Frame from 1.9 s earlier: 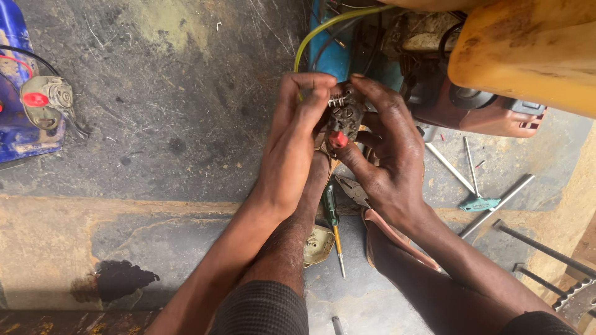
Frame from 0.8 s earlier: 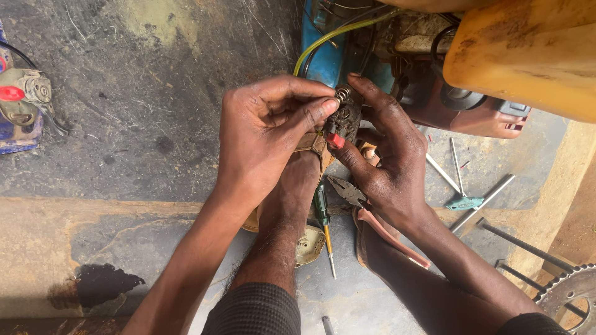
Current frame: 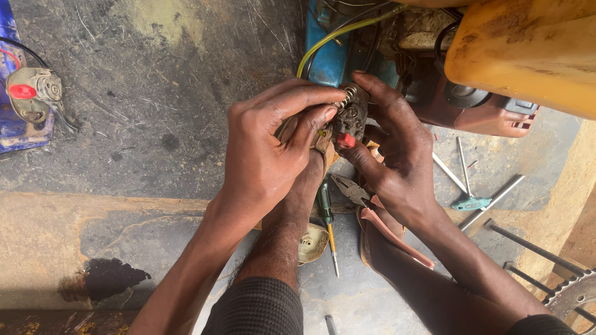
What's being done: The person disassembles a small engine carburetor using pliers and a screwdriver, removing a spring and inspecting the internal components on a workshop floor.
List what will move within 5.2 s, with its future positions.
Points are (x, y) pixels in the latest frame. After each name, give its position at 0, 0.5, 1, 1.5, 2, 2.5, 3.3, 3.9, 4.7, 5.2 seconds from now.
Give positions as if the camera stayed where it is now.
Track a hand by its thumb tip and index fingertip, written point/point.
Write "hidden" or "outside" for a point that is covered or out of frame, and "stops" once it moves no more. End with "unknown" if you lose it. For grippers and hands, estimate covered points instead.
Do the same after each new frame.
small carburetor with red lever: (350, 122) (352, 127) (349, 131) (345, 131) (343, 133) (343, 132) (337, 125) (337, 133) (335, 133) (330, 135)
metal coil spring: (347, 96) (356, 94) (355, 103) (351, 98) (349, 98) (348, 98) (344, 97) (341, 101) (338, 99) (335, 103)
left hand: (329, 109)/(340, 92) (336, 115)/(355, 98) (347, 114)/(359, 93) (343, 109)/(348, 92) (342, 106)/(346, 94) (339, 104)/(342, 95) (331, 135)/(334, 101) (329, 122)/(334, 109) (326, 121)/(329, 96) (323, 111)/(330, 95)
right hand: (339, 145)/(360, 77) (364, 128)/(364, 81) (359, 124)/(364, 80) (354, 120)/(358, 81) (353, 117)/(353, 84) (351, 117)/(351, 86) (345, 113)/(347, 85) (346, 116)/(347, 87) (342, 116)/(346, 88) (338, 119)/(341, 92)

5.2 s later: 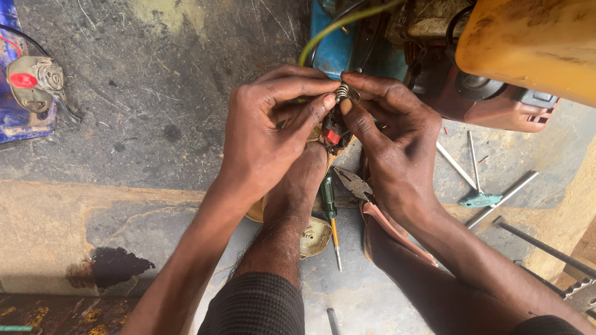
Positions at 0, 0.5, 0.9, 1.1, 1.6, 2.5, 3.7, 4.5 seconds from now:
left hand: (329, 101)/(337, 83) (325, 106)/(332, 83) (321, 112)/(329, 90) (321, 117)/(328, 95) (318, 117)/(322, 96) (316, 121)/(321, 99) (320, 100)/(327, 83) (328, 104)/(337, 83)

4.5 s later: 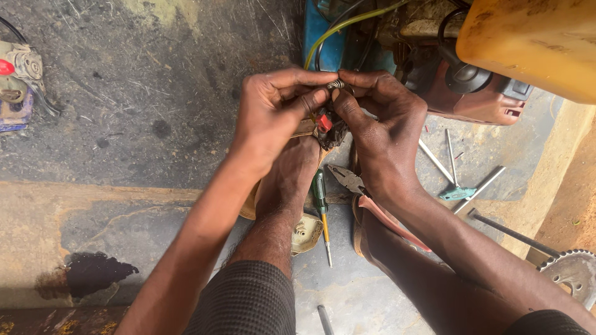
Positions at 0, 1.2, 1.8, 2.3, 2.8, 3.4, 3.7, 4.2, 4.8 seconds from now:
metal coil spring: (335, 86) (335, 88) (336, 90) (341, 88) (337, 87) (338, 89) (333, 90) (318, 93) (308, 108)
black throttle cable with metal end: (362, 52) (362, 52) (362, 52) (362, 52) (362, 52) (362, 52) (362, 52) (355, 63) (347, 57)
left hand: (323, 96)/(332, 75) (325, 93)/(333, 83) (323, 92)/(336, 82) (331, 91)/(340, 79) (330, 93)/(341, 84) (328, 95)/(341, 87) (316, 87)/(337, 90) (300, 90)/(320, 91) (294, 110)/(305, 102)
right hand: (338, 99)/(340, 80) (338, 101)/(339, 84) (330, 106)/(341, 85) (340, 99)/(344, 82) (339, 96)/(341, 82) (342, 99)/(345, 81) (340, 104)/(357, 73) (353, 74)/(344, 72) (335, 74)/(334, 76)

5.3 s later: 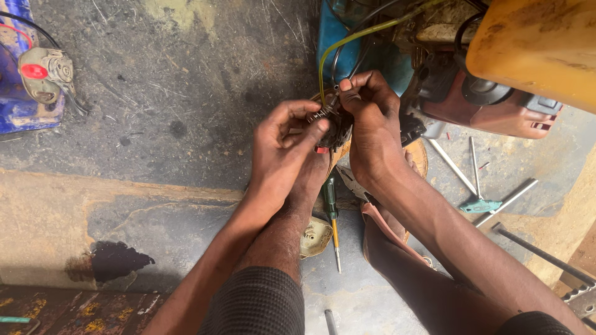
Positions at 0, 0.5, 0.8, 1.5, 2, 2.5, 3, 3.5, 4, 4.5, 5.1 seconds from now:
small carburetor with red lever: (335, 130) (326, 126) (323, 120) (322, 116) (333, 128) (337, 125) (329, 108) (343, 116) stops
metal coil spring: (319, 114) (318, 111) (317, 105) (315, 98) (313, 94) (311, 93) (317, 92) (328, 93) (322, 100) (327, 100) (320, 101)
black throttle cable with metal end: (358, 65) (354, 62) (351, 83) (345, 82) (347, 79) (345, 76) (369, 56) (376, 61) stops
left hand: (328, 128)/(320, 109) (340, 140)/(326, 107) (330, 137)/(325, 101) (330, 130)/(314, 89) (331, 122)/(333, 100) (333, 112)/(334, 101) (345, 116)/(332, 86) (327, 100)/(340, 88) (315, 94)/(320, 85) (325, 107)/(328, 95) (313, 100)/(319, 94)
right hand: (343, 88)/(347, 89) (338, 85)/(343, 91) (362, 67)/(351, 74) (355, 55)/(363, 77) (357, 53)/(362, 73) (350, 55)/(354, 72) (349, 82)/(341, 81) (325, 152)/(345, 85) (328, 151)/(338, 92) stops

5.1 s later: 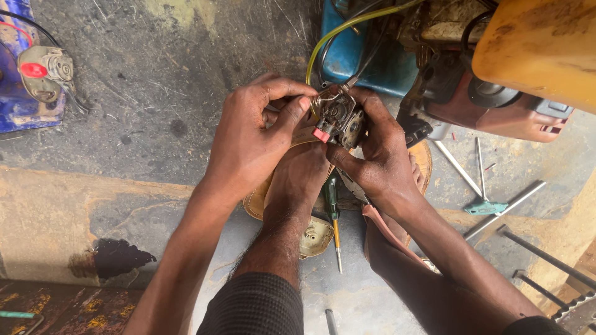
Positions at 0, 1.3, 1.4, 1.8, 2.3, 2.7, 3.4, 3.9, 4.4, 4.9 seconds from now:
metal coil spring: (316, 102) (323, 113) (320, 111) (327, 108) (332, 106) (335, 109) (337, 104) (343, 102) (342, 101) (332, 89)
black throttle cable with metal end: (367, 63) (367, 63) (367, 63) (367, 63) (374, 65) (371, 67) (373, 65) (369, 76) (367, 77) (362, 73)
left hand: (308, 102)/(315, 95) (316, 118)/(326, 100) (312, 113)/(322, 96) (316, 111)/(323, 97) (324, 116)/(330, 97) (324, 110)/(330, 97) (326, 107)/(328, 100) (336, 113)/(333, 100) (357, 144)/(346, 86) (334, 134)/(330, 82)
right hand: (325, 154)/(335, 93) (345, 100)/(336, 101) (345, 100)/(337, 100) (344, 101)/(337, 103) (372, 86)/(345, 94) (359, 97)/(338, 101) (371, 88)/(349, 91) (387, 60)/(355, 72) (385, 61)/(362, 65) (394, 42)/(374, 47)

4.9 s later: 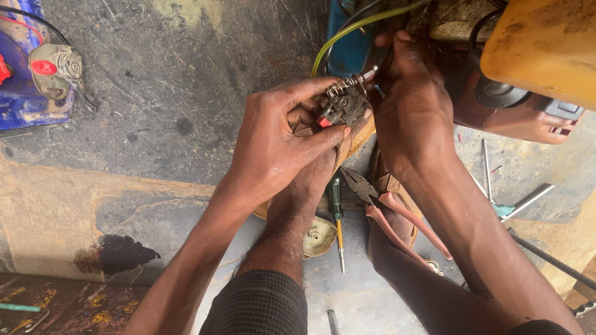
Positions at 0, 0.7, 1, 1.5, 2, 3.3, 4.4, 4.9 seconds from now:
small carburetor with red lever: (345, 106) (342, 106) (345, 102) (358, 109) (356, 114) (367, 116) stops
metal coil spring: (342, 87) (336, 85) (335, 86) (350, 89) (361, 82) (375, 86) (381, 84) (382, 84)
black throttle cable with metal end: (374, 70) (367, 70) (368, 67) (372, 71) (393, 47) (399, 42) (402, 43) (405, 42)
left hand: (343, 132)/(339, 80) (349, 131)/(339, 68) (349, 126)/(338, 67) (358, 105)/(358, 77) (356, 94)/(346, 88) (364, 83)/(372, 81) (364, 88)/(382, 69) (367, 91)/(393, 66)
right hand: (407, 39)/(386, 44) (379, 39)/(380, 65) (386, 49)/(369, 59) (385, 65)/(370, 71) (382, 72)/(369, 78) (390, 67)/(384, 71) (397, 64)/(382, 59) (432, 52)/(375, 44)

